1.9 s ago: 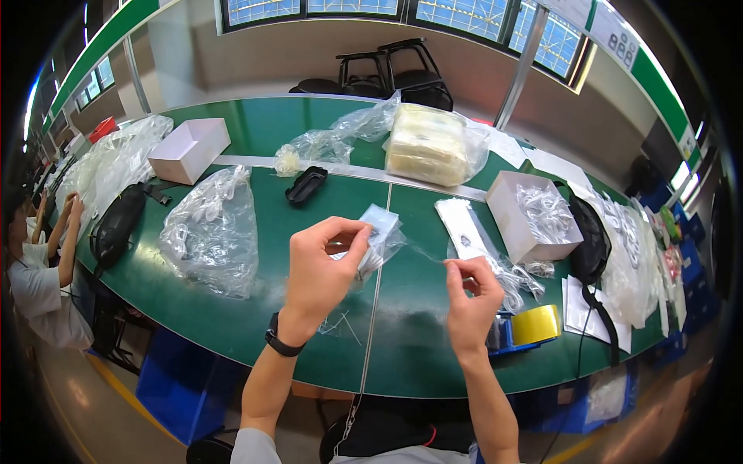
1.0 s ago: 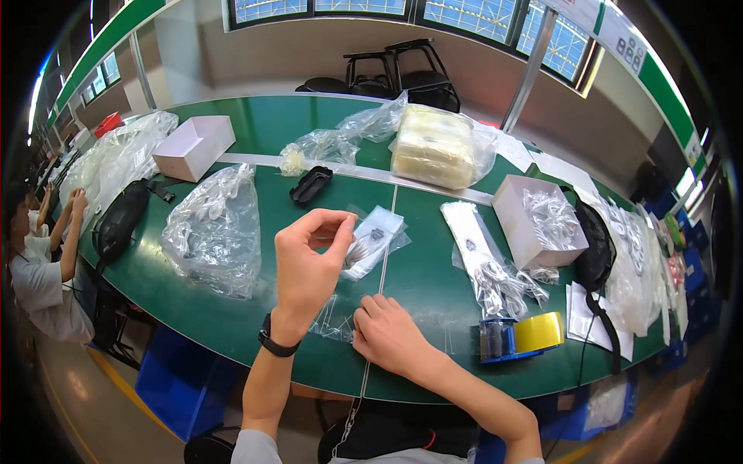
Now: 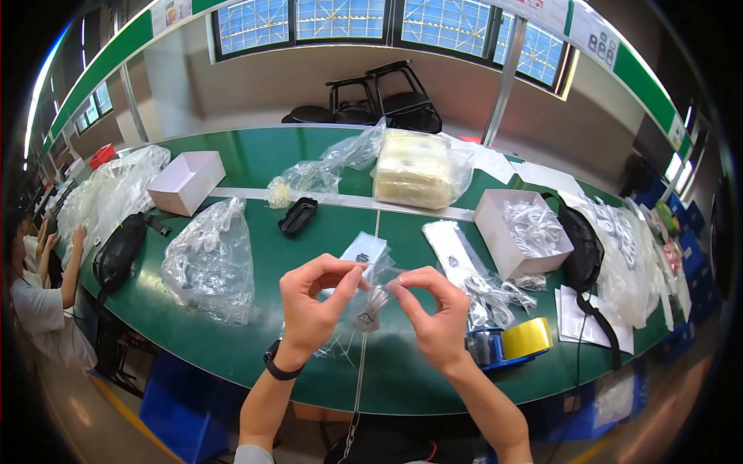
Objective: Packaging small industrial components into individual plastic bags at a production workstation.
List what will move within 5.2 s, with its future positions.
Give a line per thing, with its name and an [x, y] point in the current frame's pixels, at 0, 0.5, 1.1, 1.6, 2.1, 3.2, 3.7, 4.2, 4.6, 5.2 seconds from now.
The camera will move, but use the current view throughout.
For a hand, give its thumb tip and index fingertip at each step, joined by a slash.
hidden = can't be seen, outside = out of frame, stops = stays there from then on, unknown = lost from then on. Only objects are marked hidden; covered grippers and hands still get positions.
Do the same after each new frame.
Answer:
small clear bag with coiled white cable: [370, 304] [389, 303] [377, 303] [377, 306] [402, 315] [413, 336] [414, 319] [409, 322] [392, 326] [389, 324]
left hand: [356, 271]/[360, 267] [362, 276]/[367, 272] [357, 276]/[361, 278] [359, 282]/[362, 282] [377, 295]/[379, 286] [377, 334]/[402, 328] [394, 319]/[394, 312] [393, 311]/[400, 304] [387, 309]/[395, 294] [390, 306]/[398, 291]
right hand: [392, 296]/[394, 283] [412, 292]/[410, 282] [401, 303]/[403, 286] [376, 319]/[393, 303] [415, 301]/[415, 299] [425, 320]/[414, 318] [416, 316]/[417, 290] [424, 298]/[426, 292] [406, 307]/[413, 290] [408, 299]/[412, 290]

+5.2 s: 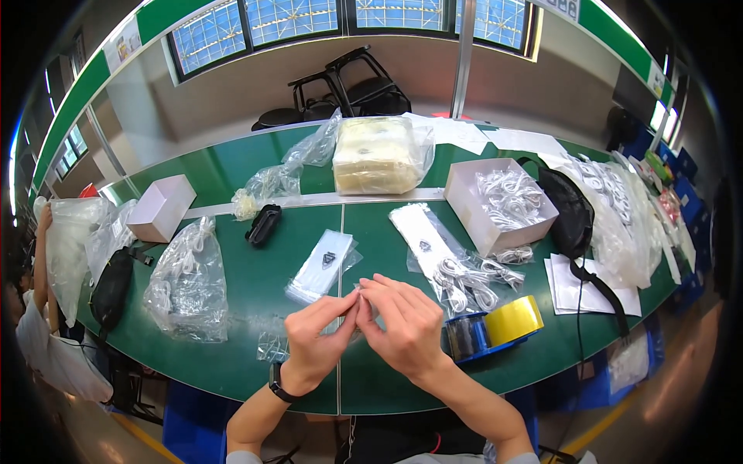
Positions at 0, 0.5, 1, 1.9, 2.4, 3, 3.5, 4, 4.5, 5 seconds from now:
small clear bag with coiled white cable: [352, 326] [348, 326] [356, 318] [371, 311] [373, 316] [376, 335] [371, 341] [374, 343] [373, 332] [374, 335]
left hand: [354, 306]/[357, 290] [347, 301]/[352, 293] [348, 303]/[353, 294] [345, 300]/[348, 296] [353, 306]/[354, 299] [344, 321]/[355, 308] [336, 330]/[350, 327] [333, 333]/[354, 329] [353, 332]/[357, 320] [369, 326]/[375, 300]
right hand: [369, 297]/[369, 288] [386, 277]/[389, 265] [385, 301]/[389, 294] [388, 301]/[383, 290] [384, 303]/[390, 299] [401, 310]/[390, 299] [407, 336]/[388, 328] [417, 346]/[394, 329] [399, 331]/[389, 317] [382, 326]/[380, 319]

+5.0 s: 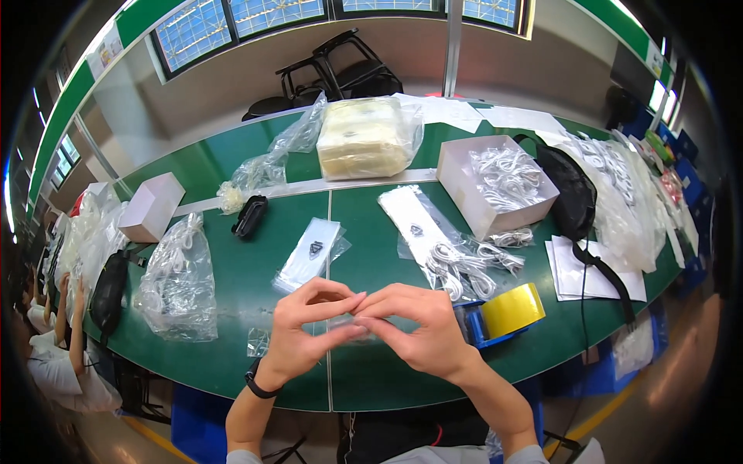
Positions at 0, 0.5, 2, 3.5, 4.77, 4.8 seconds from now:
small clear bag with coiled white cable: [358, 331] [519, 168] hidden hidden hidden hidden
small clear bag with coiled white cable: hidden hidden [323, 291] [333, 306] [267, 271] [267, 272]
left hand: [354, 321]/[358, 292] [338, 305]/[338, 307] [316, 277]/[322, 263] [336, 293]/[344, 281] [247, 250]/[260, 241] [248, 250]/[261, 241]
right hand: [366, 321]/[363, 314] [536, 156]/[537, 152] [341, 296]/[330, 279] [350, 275]/[349, 268] [331, 338]/[329, 331] [331, 343]/[329, 336]

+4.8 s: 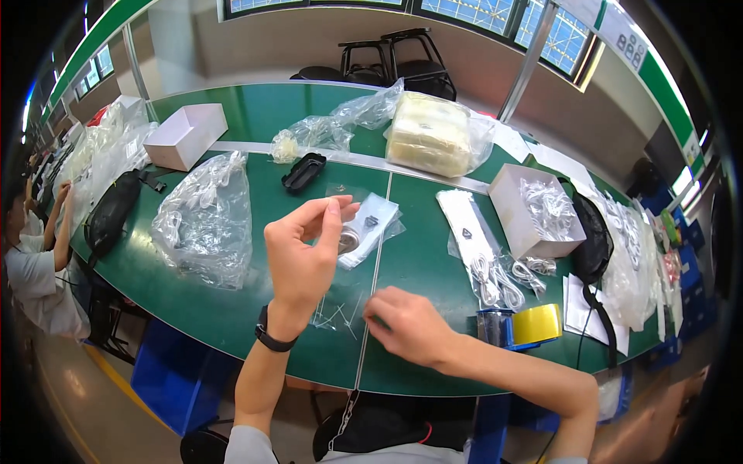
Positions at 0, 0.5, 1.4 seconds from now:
small clear bag with coiled white cable: [346, 231] [351, 234] [387, 240]
left hand: [335, 202]/[347, 198] [341, 207]/[353, 205] [367, 218]/[378, 219]
right hand: [373, 319]/[374, 312] [367, 339]/[364, 331] [417, 243]/[414, 223]

